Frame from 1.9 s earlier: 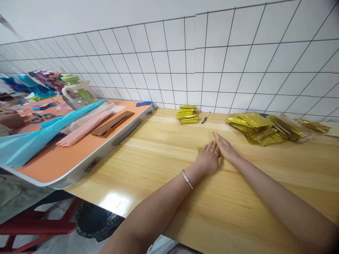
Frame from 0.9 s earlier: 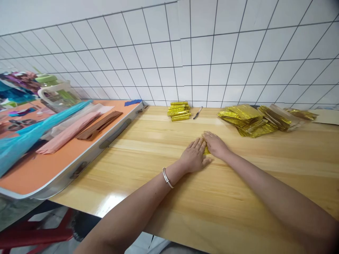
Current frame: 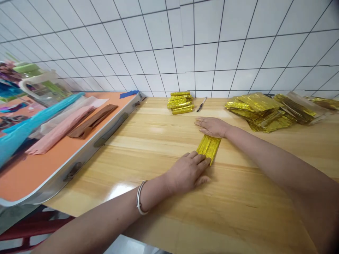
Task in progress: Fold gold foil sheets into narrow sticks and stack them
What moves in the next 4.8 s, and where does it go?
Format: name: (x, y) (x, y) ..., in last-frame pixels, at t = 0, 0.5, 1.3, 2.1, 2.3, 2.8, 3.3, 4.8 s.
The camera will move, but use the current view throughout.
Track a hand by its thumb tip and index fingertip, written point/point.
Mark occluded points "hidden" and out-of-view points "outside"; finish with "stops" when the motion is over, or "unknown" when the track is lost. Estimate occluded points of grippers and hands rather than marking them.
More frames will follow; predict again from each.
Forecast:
left hand: (212, 181)/(212, 161) (209, 159)/(218, 145) (209, 160)/(218, 145) (212, 159)/(215, 146) (214, 166)/(215, 147) (211, 185)/(215, 161) (211, 181)/(215, 161) (201, 153)/(205, 153)
right hand: (201, 131)/(195, 123) (199, 130)/(193, 123) (207, 128)/(203, 122) (205, 141)/(198, 132) (207, 145)/(199, 134) (204, 145)/(195, 133) (211, 141)/(205, 126) (210, 157)/(200, 137)

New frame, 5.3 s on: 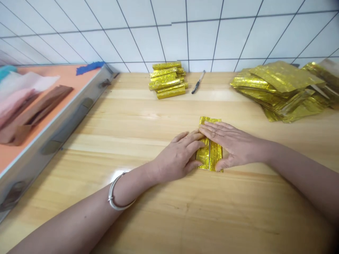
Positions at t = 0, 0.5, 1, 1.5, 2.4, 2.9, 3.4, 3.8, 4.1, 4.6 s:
left hand: (202, 164)/(207, 148) (203, 164)/(212, 126) (201, 165)/(211, 124) (202, 168)/(210, 142) (199, 165)/(214, 154) (198, 166)/(213, 156) (198, 167)/(212, 155) (197, 169)/(212, 156) (197, 175)/(212, 155) unknown
right hand: (219, 169)/(202, 130) (218, 169)/(206, 124) (218, 166)/(209, 123) (220, 163)/(206, 123) (221, 164)/(206, 124) (220, 163)/(205, 125) (227, 173)/(217, 132) (228, 173)/(217, 144) (229, 175)/(218, 145) (239, 174)/(218, 171)

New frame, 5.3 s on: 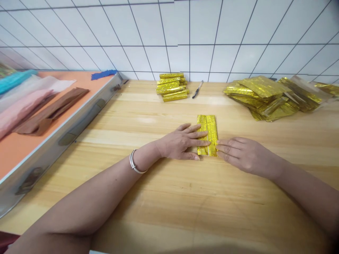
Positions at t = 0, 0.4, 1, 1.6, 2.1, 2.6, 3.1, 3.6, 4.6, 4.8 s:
right hand: (228, 158)/(218, 157) (233, 150)/(224, 148) (228, 151)/(216, 150) (227, 150)/(211, 147) (224, 155)/(215, 154) (224, 156)/(216, 155) (224, 156)/(217, 154) (223, 157)/(217, 155) (220, 151)/(221, 155) (220, 151)/(221, 154)

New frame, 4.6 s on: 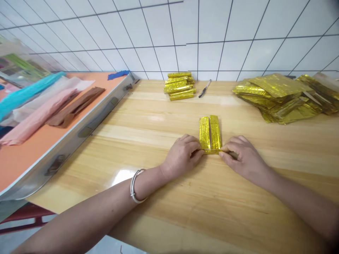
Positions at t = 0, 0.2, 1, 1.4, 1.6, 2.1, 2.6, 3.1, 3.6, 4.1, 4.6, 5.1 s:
left hand: (203, 150)/(202, 152) (203, 149)/(201, 151) (204, 149)/(201, 152) (202, 149)/(198, 151) (202, 149)/(198, 151) (203, 148)/(201, 148) (210, 157)/(217, 153) (209, 158)/(220, 150) (211, 159)/(221, 152) (212, 159)/(222, 152) (211, 160)/(222, 154) (212, 161)/(222, 156)
right hand: (223, 152)/(224, 155) (224, 152)/(224, 155) (224, 151)/(228, 155) (223, 151)/(228, 154) (223, 150)/(229, 154) (223, 151)/(226, 151) (227, 149)/(227, 151) (230, 149)/(226, 149) (226, 151)/(228, 155) (224, 149)/(228, 153) (224, 150)/(228, 154) (232, 152)/(225, 148)

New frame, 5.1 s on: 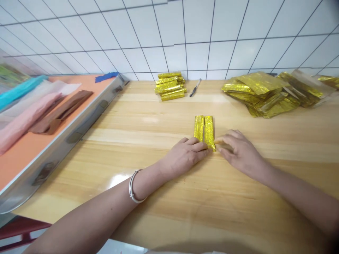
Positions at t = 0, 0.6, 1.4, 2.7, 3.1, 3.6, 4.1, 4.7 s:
gold foil sheet: (204, 133) (204, 134) (202, 132) (205, 132) (206, 132) (213, 136) (214, 136) (217, 138)
left hand: (204, 157)/(213, 151) (195, 152)/(207, 149) (188, 175)/(198, 151) (199, 164)/(195, 159) (202, 166)/(202, 151) (204, 148)/(197, 150) (198, 145)/(200, 140) (199, 143)/(197, 143)
right hand: (221, 146)/(215, 143) (218, 164)/(212, 151) (222, 166)/(213, 152) (225, 162)/(216, 153) (224, 163)/(215, 152) (220, 174)/(211, 161) (217, 174)/(209, 159) (218, 175)/(208, 161)

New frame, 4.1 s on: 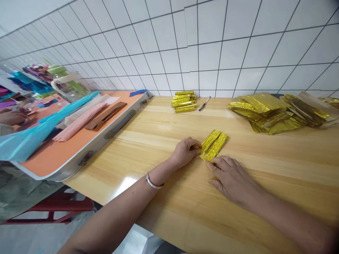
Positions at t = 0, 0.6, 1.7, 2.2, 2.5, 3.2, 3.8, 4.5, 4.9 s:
gold foil sheet: (213, 145) (215, 147) (222, 156) (221, 155) (217, 154) (205, 150) (206, 149) (211, 145) (211, 145)
left hand: (200, 152)/(202, 148) (200, 150)/(199, 150) (213, 140)/(219, 141) (207, 149)/(215, 144) (202, 152)/(211, 142) (198, 140)/(206, 136) (198, 142)/(205, 137) (207, 156)/(206, 135) (205, 159)/(206, 135)
right hand: (212, 178)/(207, 164) (213, 179)/(206, 166) (235, 148)/(229, 145) (229, 143)/(219, 136) (227, 145)/(217, 136) (212, 143)/(210, 134) (218, 149)/(214, 138) (216, 149)/(215, 132) (217, 156)/(216, 132)

